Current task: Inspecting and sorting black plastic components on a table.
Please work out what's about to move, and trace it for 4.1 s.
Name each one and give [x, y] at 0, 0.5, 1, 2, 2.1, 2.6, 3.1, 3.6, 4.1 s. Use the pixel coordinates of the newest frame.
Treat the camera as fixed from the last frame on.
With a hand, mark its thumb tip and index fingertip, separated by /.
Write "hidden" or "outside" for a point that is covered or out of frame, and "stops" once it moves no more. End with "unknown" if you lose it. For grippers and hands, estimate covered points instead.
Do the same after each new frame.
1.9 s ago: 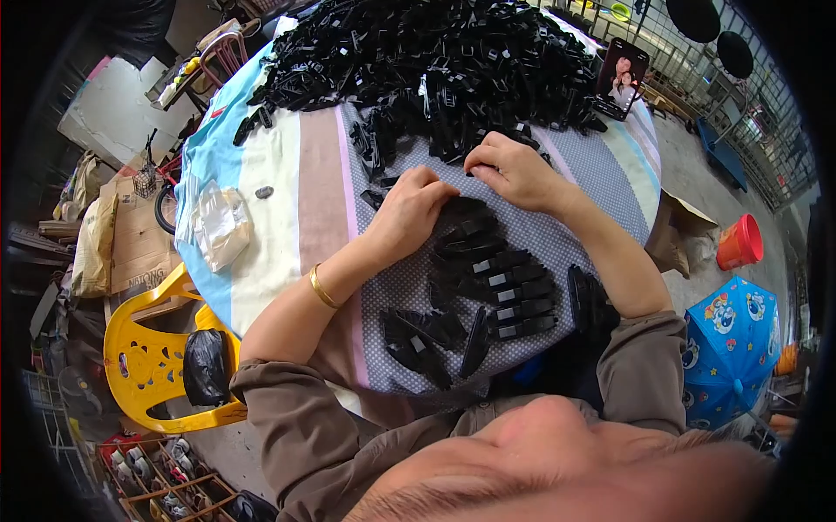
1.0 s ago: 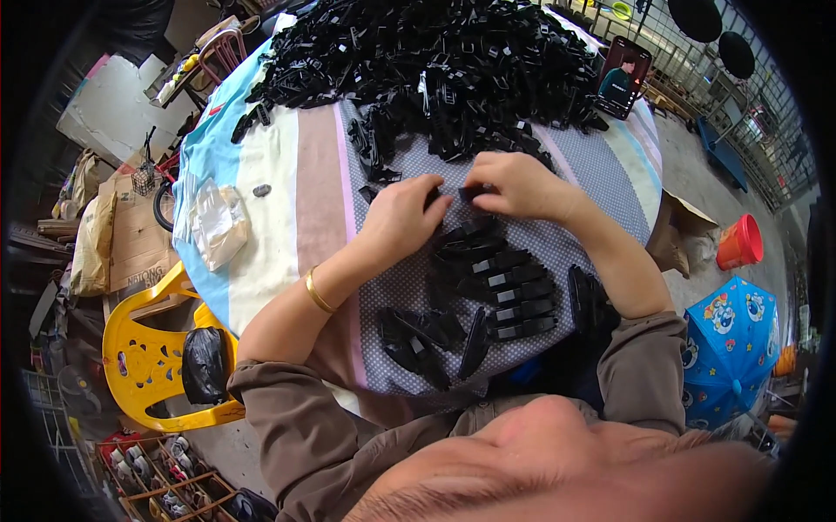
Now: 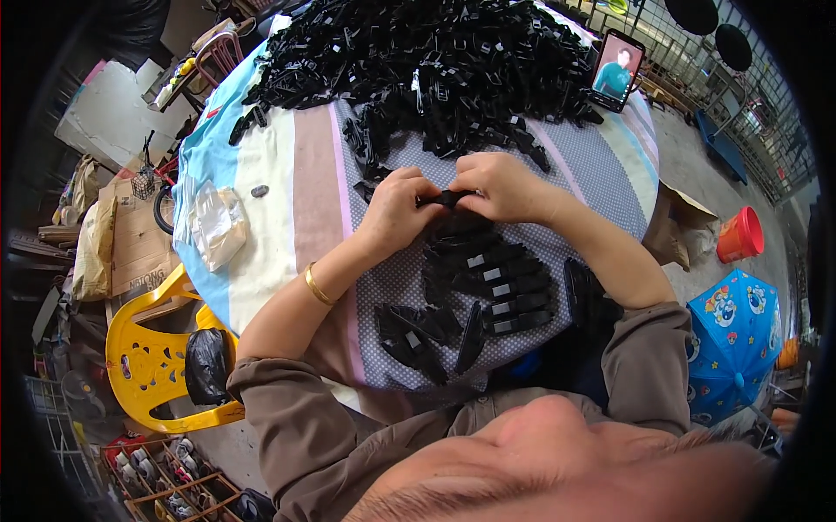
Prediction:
long black plastic housing: [447, 198] [463, 222] [463, 222] [463, 222] [463, 222] [463, 222] hidden hidden hidden
long black plastic housing: hidden hidden hidden [445, 191] [434, 195] [445, 196] [450, 221] stops
long black plastic housing: hidden hidden hidden hidden hidden hidden hidden [386, 166] [418, 187]
small black plastic clip: hidden hidden [444, 168] [458, 175] [459, 182] hidden hidden hidden hidden
left hand: [439, 214]/[433, 198] [400, 189]/[386, 149] [379, 168]/[385, 142] [434, 198]/[438, 182] [426, 198]/[427, 180] [435, 212]/[430, 198] [368, 155]/[361, 129] [378, 174]/[386, 151] [403, 195]/[400, 181]
right hand: [461, 204]/[453, 191] [505, 155]/[507, 140] [461, 180]/[441, 157] [461, 186]/[455, 165] [463, 194]/[455, 174] [457, 204]/[451, 188] [420, 191]/[398, 170] [465, 158]/[450, 152] [451, 191]/[441, 180]

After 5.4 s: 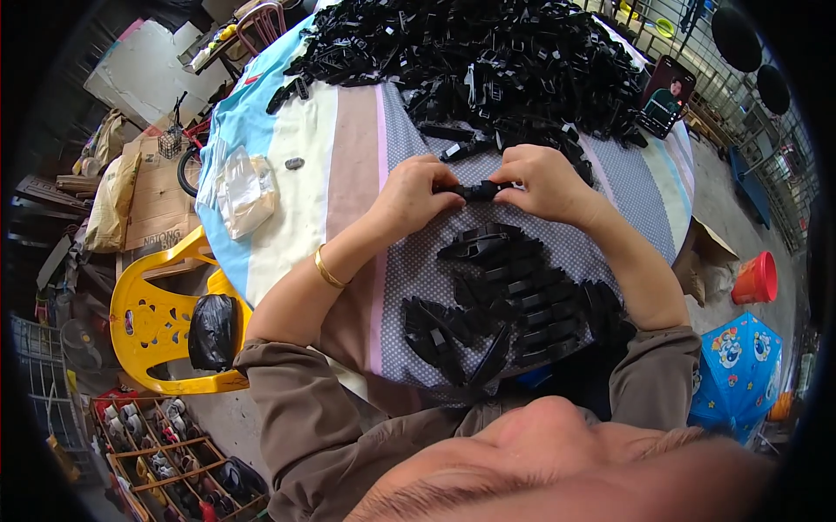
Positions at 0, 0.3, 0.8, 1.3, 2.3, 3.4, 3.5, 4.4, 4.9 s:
long black plastic housing: [468, 192] [475, 196] [489, 218] [489, 218] [489, 218] [489, 218] [489, 218] hidden hidden
long black plastic housing: [465, 149] [465, 149] [471, 163] [477, 186] [491, 206] [491, 206] [491, 206] hidden hidden
long black plastic housing: [445, 132] [445, 132] [445, 132] [445, 132] [452, 153] [470, 186] [471, 186] [518, 231] [518, 231]
long black plastic housing: hidden hidden hidden hidden hidden hidden hidden [514, 138] [486, 178]
left hand: [454, 201]/[450, 186] [461, 202]/[456, 188] [456, 176]/[454, 160] [462, 196]/[464, 181] [443, 163]/[452, 132] [453, 197]/[451, 180] [453, 196]/[451, 180] [488, 204]/[500, 172] [480, 191]/[479, 170]
right hand: [499, 197]/[495, 182] [489, 204]/[484, 187] [531, 177]/[534, 153] [498, 186]/[486, 165] [512, 147]/[495, 138] [499, 189]/[492, 171] [500, 191]/[493, 172] [516, 144]/[518, 129] [565, 164]/[571, 154]

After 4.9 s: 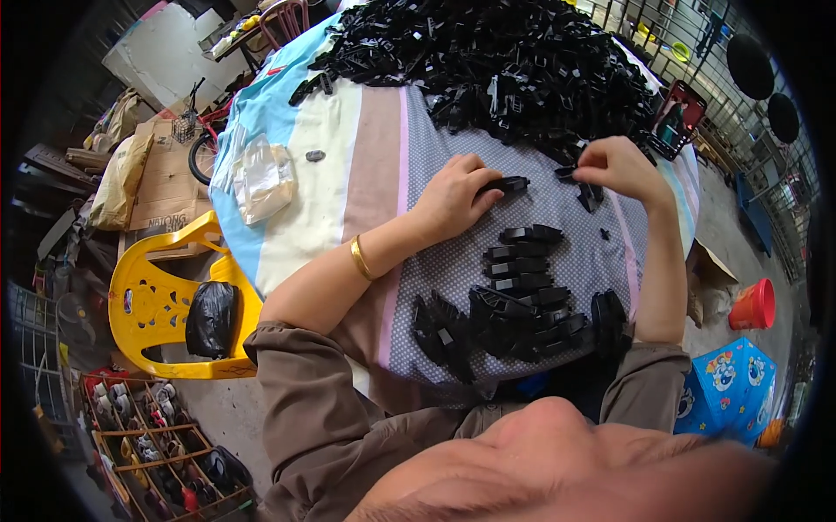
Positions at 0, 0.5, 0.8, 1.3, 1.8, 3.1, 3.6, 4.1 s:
long black plastic housing: [503, 185] [490, 185] [479, 200] [500, 195] [506, 194] [516, 233] [521, 248] [521, 248]
small black plastic clip: hidden [576, 187] [576, 202] [521, 187] hidden hidden hidden hidden
left hand: [496, 197]/[497, 177] [492, 196]/[496, 178] [480, 189]/[487, 169] [490, 205]/[495, 187] [490, 204]/[492, 186] [501, 238]/[524, 219] [497, 205]/[506, 172] [491, 209]/[497, 192]
right hand: [579, 178]/[585, 169] [578, 194]/[570, 179] [578, 206]/[570, 180] [528, 198]/[509, 177] [521, 207]/[509, 186] [583, 171]/[595, 159] [519, 199]/[515, 181] [527, 178]/[527, 166]

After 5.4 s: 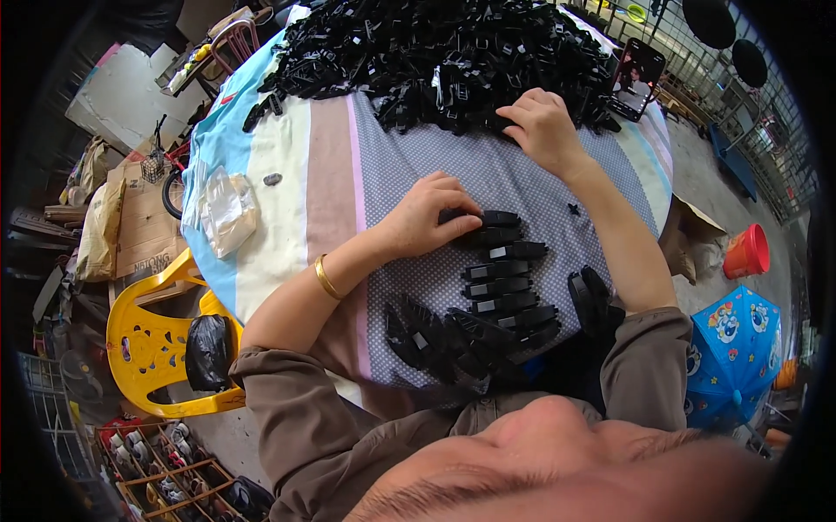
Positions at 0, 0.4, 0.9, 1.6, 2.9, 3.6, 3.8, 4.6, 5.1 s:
long black plastic housing: hidden [454, 174] [456, 183] [464, 187] [493, 224] stops
long black plastic housing: hidden hidden hidden hidden [455, 171] [460, 189] [455, 188] [453, 202] [463, 200]
small black plastic clip: hidden hidden [513, 130] [488, 180] hidden hidden hidden hidden hidden
small black plastic clip: hidden hidden hidden hidden hidden [493, 173] [503, 155] [477, 179] hidden
left hand: [468, 225]/[475, 203] [457, 198]/[455, 180] [441, 191]/[436, 178] [452, 197]/[447, 180] [450, 175]/[425, 135] [450, 200]/[453, 182] [444, 197]/[439, 179] [435, 205]/[444, 183] [451, 211]/[447, 196]
right hand: [505, 129]/[503, 110] [486, 172]/[489, 158] [521, 146]/[513, 120] [497, 185]/[490, 172] [541, 138]/[541, 127] [496, 174]/[486, 163] [500, 169]/[497, 154] [481, 199]/[473, 181] [481, 203]/[478, 191]

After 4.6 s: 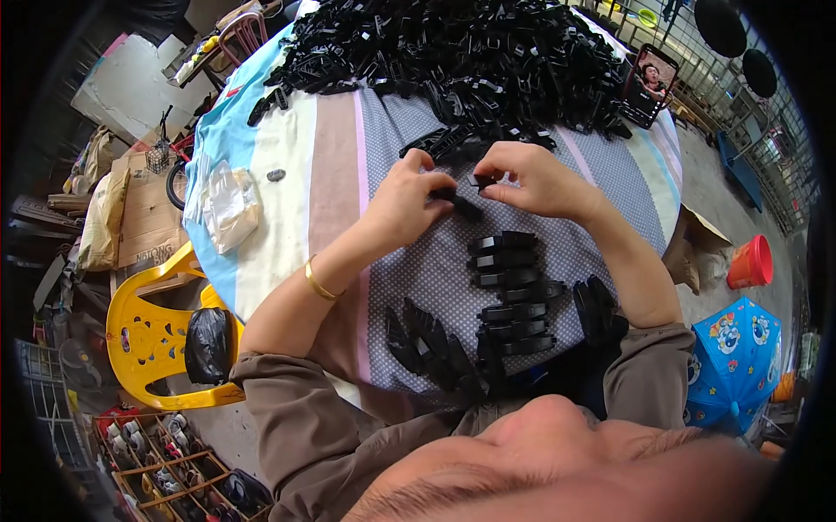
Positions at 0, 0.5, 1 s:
long black plastic housing: [458, 204] [469, 202] [476, 219]
left hand: [440, 206]/[450, 184] [457, 213]/[453, 197] [451, 177]/[454, 154]
right hand: [488, 202]/[480, 183] [487, 206]/[484, 193] [523, 152]/[529, 135]

